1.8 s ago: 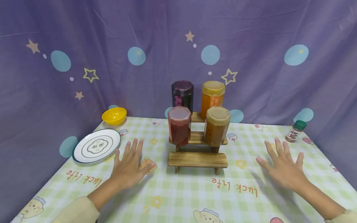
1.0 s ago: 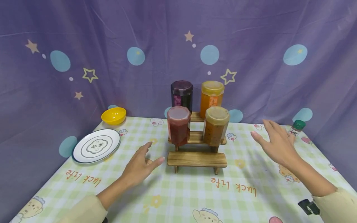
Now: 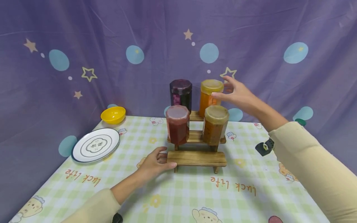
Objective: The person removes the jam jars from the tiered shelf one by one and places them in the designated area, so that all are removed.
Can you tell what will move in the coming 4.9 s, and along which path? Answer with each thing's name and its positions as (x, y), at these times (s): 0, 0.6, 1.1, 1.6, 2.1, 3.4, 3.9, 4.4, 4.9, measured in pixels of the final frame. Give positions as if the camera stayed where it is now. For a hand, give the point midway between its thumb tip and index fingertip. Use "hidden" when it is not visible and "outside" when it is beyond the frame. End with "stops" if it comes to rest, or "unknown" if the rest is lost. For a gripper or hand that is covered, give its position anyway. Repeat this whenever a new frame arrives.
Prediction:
orange jam jar: (211, 96) (211, 96) (214, 94) (229, 86) (248, 93) (243, 129) (241, 135) stops
right hand: (214, 85) (204, 92) (206, 90) (224, 80) (244, 86) (239, 122) (237, 128) stops

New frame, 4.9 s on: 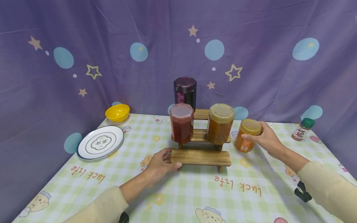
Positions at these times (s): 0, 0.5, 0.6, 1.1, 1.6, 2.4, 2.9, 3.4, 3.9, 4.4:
dark purple jam jar: (185, 94) (185, 94) (185, 94) (185, 94) (185, 94) (185, 94) (185, 94) (185, 94) (197, 86) (214, 83)
right hand: (243, 129) (248, 109) (248, 105) (236, 88) (213, 83) (188, 82) (176, 88) (176, 88) (188, 76) (206, 72)

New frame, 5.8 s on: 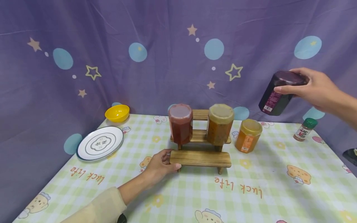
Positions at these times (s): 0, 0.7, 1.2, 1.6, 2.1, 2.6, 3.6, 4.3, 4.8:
dark purple jam jar: (281, 93) (294, 115) (289, 128) (284, 134) (280, 140) (280, 140) (271, 143) stops
right hand: (279, 79) (292, 104) (286, 119) (283, 124) (277, 132) (278, 132) (260, 103) (224, 110) (211, 115)

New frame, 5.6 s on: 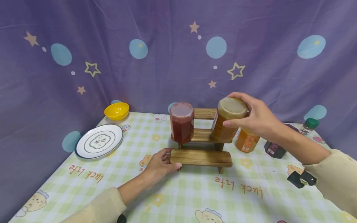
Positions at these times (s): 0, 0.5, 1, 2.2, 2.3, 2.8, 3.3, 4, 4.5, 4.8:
amber-brown jam jar: (229, 120) (247, 126) (262, 139) (261, 160) (261, 161) (261, 162) stops
right hand: (221, 110) (239, 116) (257, 129) (256, 149) (256, 150) (256, 151) (256, 153) (251, 131) (224, 124) (210, 120)

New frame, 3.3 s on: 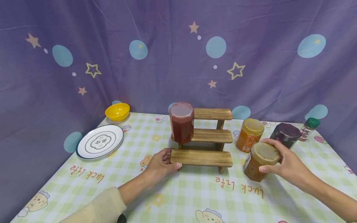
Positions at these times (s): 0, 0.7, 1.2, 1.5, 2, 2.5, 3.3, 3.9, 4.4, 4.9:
red jam jar: (182, 123) (182, 123) (182, 123) (182, 123) (182, 123) (182, 123) (184, 122) (207, 110) (240, 107) (273, 112)
right hand: (257, 153) (251, 131) (224, 124) (210, 120) (189, 115) (174, 113) (175, 112) (199, 99) (236, 94) (276, 99)

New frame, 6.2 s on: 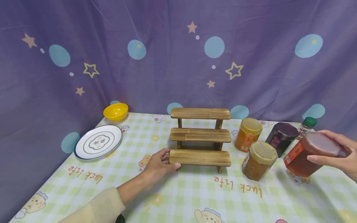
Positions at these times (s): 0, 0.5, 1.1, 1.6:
red jam jar: (310, 154) (297, 163) (294, 165) (295, 165)
right hand: (310, 141) (300, 152) (292, 155) (291, 154)

